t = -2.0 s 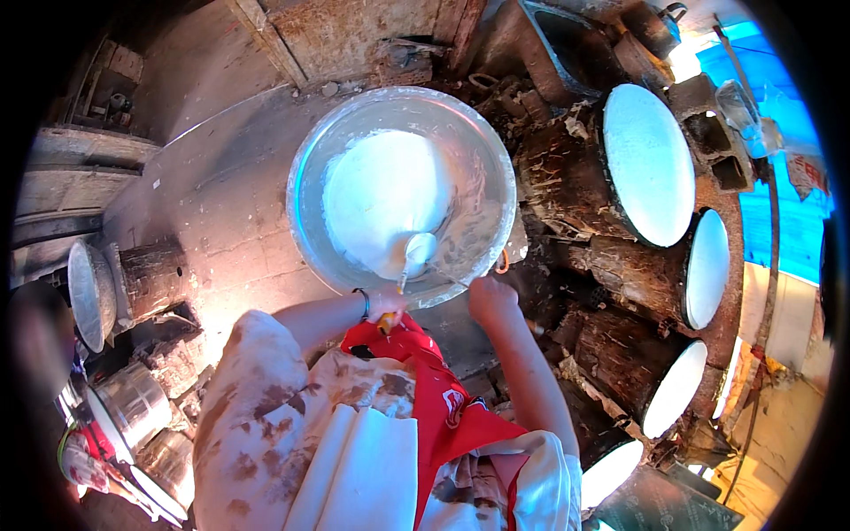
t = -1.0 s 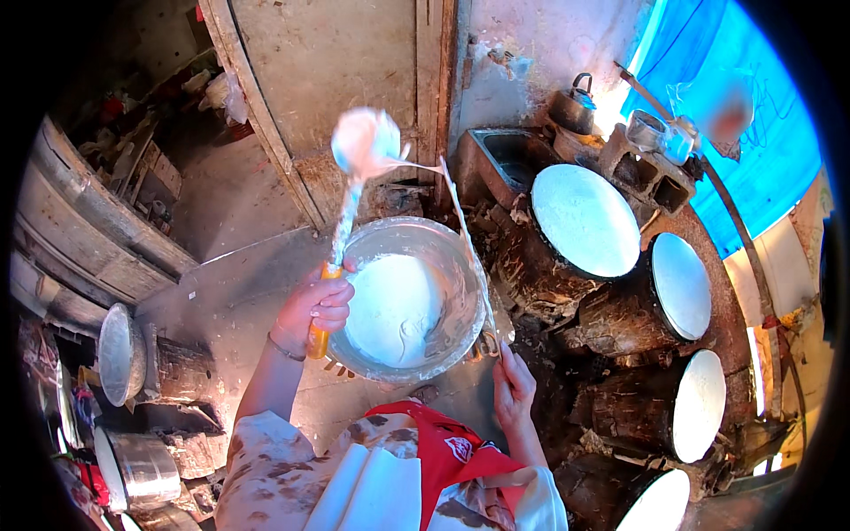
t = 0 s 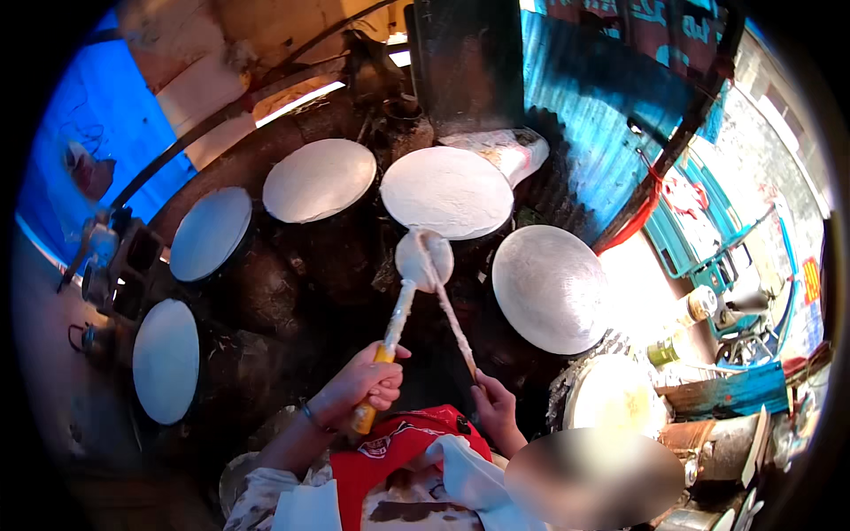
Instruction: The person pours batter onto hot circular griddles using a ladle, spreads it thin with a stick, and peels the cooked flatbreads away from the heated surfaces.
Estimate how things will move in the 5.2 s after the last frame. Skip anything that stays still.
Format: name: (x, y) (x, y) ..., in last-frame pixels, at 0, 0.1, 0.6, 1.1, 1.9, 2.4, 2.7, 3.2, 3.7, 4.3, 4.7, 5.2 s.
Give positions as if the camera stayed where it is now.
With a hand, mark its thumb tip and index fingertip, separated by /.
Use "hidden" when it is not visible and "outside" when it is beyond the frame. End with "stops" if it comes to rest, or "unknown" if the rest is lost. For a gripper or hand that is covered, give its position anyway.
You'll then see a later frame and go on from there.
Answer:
metal ladle with yellow handle: (401, 312) (440, 308) (592, 323) (598, 294) (548, 249) (492, 280) (491, 291) (476, 240) (481, 242) (472, 247) (465, 248) (475, 263)
long flat spreading stick: (450, 316) (480, 315) (585, 360) (574, 346) (581, 319) (565, 301) (577, 304) (580, 296) (576, 285) (562, 309) (577, 303) (568, 279)
left hand: (397, 374)/(403, 360) (435, 363)/(439, 350) (585, 347)/(587, 332) (571, 308)/(585, 299) (526, 268)/(538, 253) (467, 322)/(469, 302) (466, 332)/(468, 314) (467, 299)/(473, 282) (476, 290)/(476, 272) (471, 301)/(474, 283) (469, 299)/(472, 280) (479, 315)/(480, 295)
right hand: (470, 392)/(473, 376) (493, 392)/(498, 376) (562, 391)/(567, 386) (565, 351)/(566, 347) (574, 325)/(573, 325) (564, 311)/(563, 311) (579, 324)/(575, 322) (597, 329)/(592, 327) (585, 316)/(582, 317) (591, 339)/(587, 336) (605, 330)/(601, 327) (594, 309)/(590, 307)

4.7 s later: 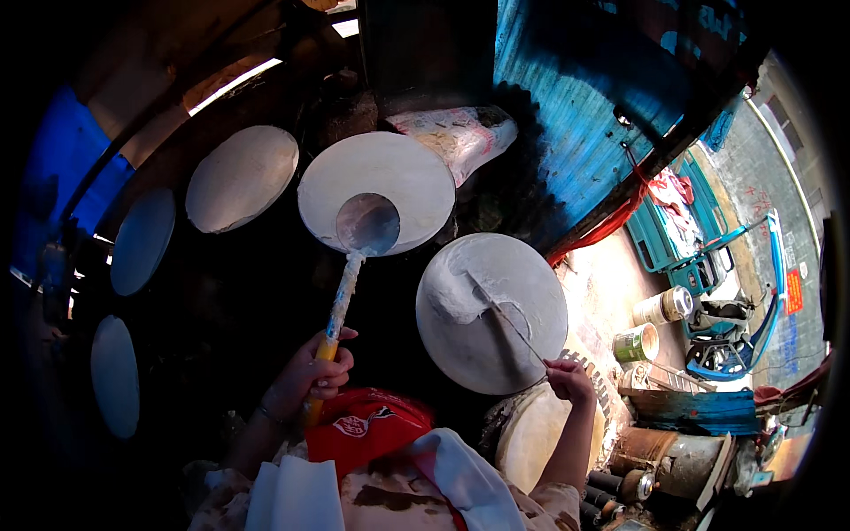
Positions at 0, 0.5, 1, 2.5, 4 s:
metal ladle with yellow handle: (343, 297) (362, 309) (368, 334) (288, 396) (326, 384)
long flat spreading stick: (515, 329) (507, 299) (489, 348) (444, 389) (503, 379)
left hand: (341, 367)/(354, 335) (361, 379)/(369, 346) (359, 400)/(371, 373) (286, 453)/(297, 426) (313, 430)/(328, 408)
right hand: (546, 366)/(542, 360) (535, 339)/(531, 334) (516, 390)/(511, 382) (431, 436)/(431, 428) (495, 394)/(499, 383)

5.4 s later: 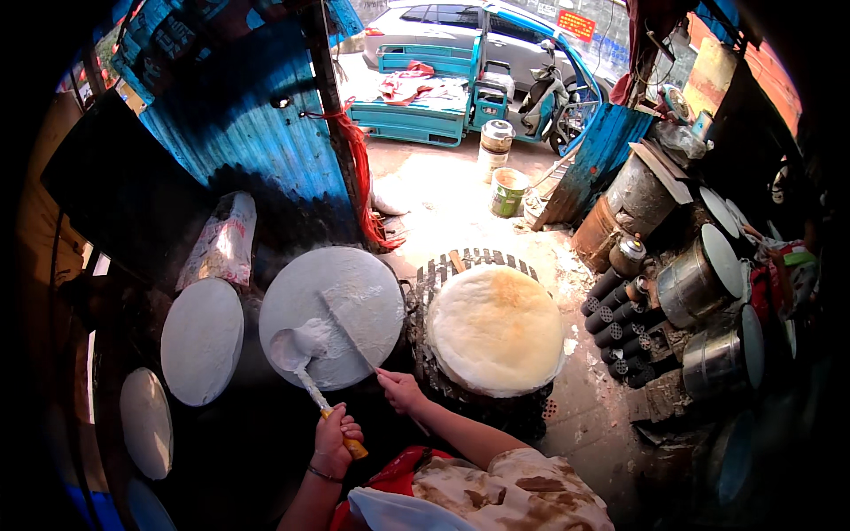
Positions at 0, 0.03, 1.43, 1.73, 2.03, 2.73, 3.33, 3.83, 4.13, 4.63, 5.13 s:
metal ladle with yellow handle: (312, 388) (309, 387) (239, 497) (210, 525) outside outside outside (171, 521) (173, 481) (181, 405) (197, 407)
long flat spreading stick: (363, 356) (352, 373) (357, 356) (363, 331) (249, 390) (169, 488) (68, 382) (119, 301) (322, 197) (582, 368) (566, 382)
thin round flatbread: (146, 422) (146, 422) (146, 422) (146, 422) (146, 422) (146, 422) (106, 390) (200, 368) (302, 322) (491, 315) (485, 333)
left hand: (341, 407)/(339, 406) (342, 407)/(341, 405) (261, 515)/(257, 503) outside/(221, 530) outside outside outside outside/(181, 523) (190, 501)/(186, 489) (185, 426)/(188, 411) (203, 429)/(203, 412)
right hand: (374, 380)/(367, 373) (369, 385)/(362, 379) (398, 371)/(388, 356) (376, 348)/(376, 346) (271, 422)/(274, 424) (175, 475)/(172, 468) (98, 390)/(96, 390) (138, 320)/(147, 317) (330, 239)/(338, 249) (554, 370)/(552, 371) (552, 387)/(550, 390)

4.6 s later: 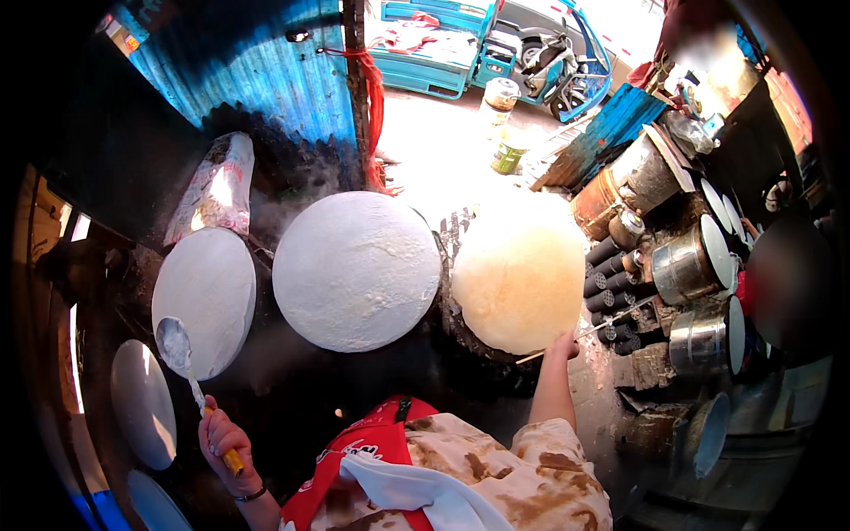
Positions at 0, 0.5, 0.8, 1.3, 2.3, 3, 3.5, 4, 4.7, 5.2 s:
metal ladle with yellow handle: (195, 389) (219, 390) (220, 519) outside outside outside outside outside (134, 405) (131, 397)
long flat spreading stick: (595, 328) (578, 340) (467, 246) (271, 494) outside outside outside outside (178, 395) (173, 404)
thin round flatbread: (519, 271) (515, 288) (515, 288) hidden hidden hidden hidden hidden hidden hidden
left hand: (203, 414)/(206, 396) (229, 416)/(228, 396) (245, 526)/(233, 515) outside outside outside outside outside (148, 415)/(142, 405) (148, 421)/(138, 406)
right hand: (569, 328)/(567, 329) (566, 344)/(562, 347) (455, 261)/(453, 262) (313, 481)/(313, 482) outside outside outside outside (196, 411)/(192, 404) (173, 407)/(173, 404)

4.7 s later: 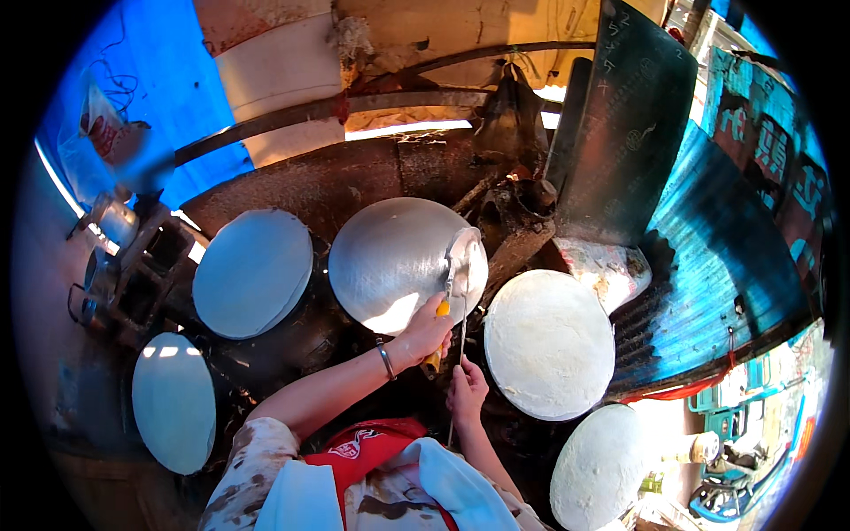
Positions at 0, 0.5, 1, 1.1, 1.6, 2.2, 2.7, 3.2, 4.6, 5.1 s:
metal ladle with yellow handle: (449, 289) (428, 252) (415, 230) (396, 225) (356, 249) (278, 307) (235, 314) (235, 305) (268, 306) (274, 336)
long flat spreading stick: (464, 339) (446, 328) (435, 300) (437, 299) (434, 277) (456, 252) (414, 271) (431, 282) (394, 274) (404, 296)
left hand: (453, 324)/(445, 295) (406, 281)/(418, 263) (394, 264)/(406, 246) (376, 259)/(386, 241) (345, 295)/(348, 272) (282, 366)/(288, 339) (245, 370)/(250, 346) (250, 374)/(253, 339) (284, 368)/(286, 336) (281, 399)/(287, 368)
right hand: (456, 369)/(457, 358) (445, 330)/(443, 324) (430, 307)/(433, 303) (433, 302)/(436, 300) (428, 288)/(432, 288) (462, 275)/(463, 277) (436, 293)/(436, 294) (465, 299)/(460, 296) (429, 283)/(428, 284) (445, 326)/(442, 323)

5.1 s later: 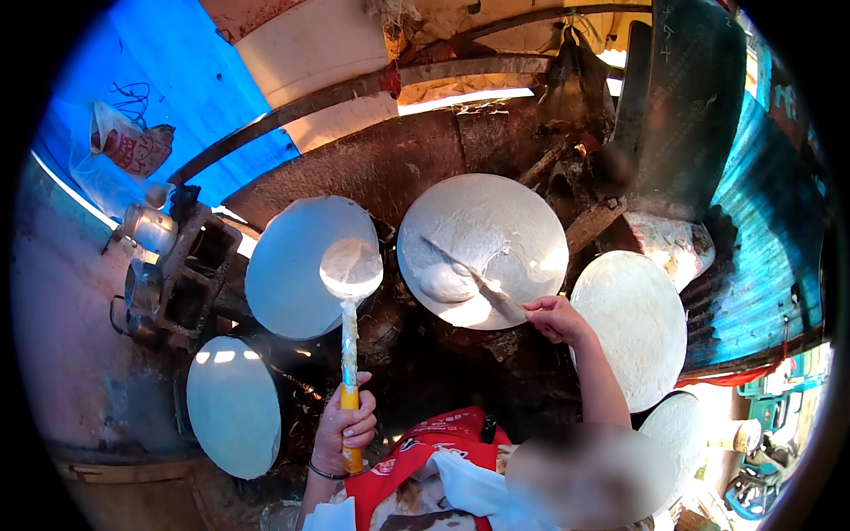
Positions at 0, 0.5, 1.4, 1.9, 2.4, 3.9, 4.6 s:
metal ladle with yellow handle: (349, 345) (307, 426) (332, 413) (361, 402) (376, 376) (411, 315) (342, 402)
long flat spreading stick: (485, 284) (449, 341) (519, 346) (487, 344) (494, 326) (517, 288) (447, 330)
left hand: (361, 414)/(366, 379) (327, 479)/(330, 447) (340, 469)/(349, 438) (352, 454)/(369, 427) (367, 442)/(385, 406) (427, 339)/(430, 334) (353, 438)/(362, 424)
right hand: (529, 316)/(525, 312) (445, 360)/(440, 366) (519, 382)/(518, 370) (486, 340)/(490, 328) (494, 348)/(491, 343) (516, 340)/(518, 322) (468, 364)/(471, 349)

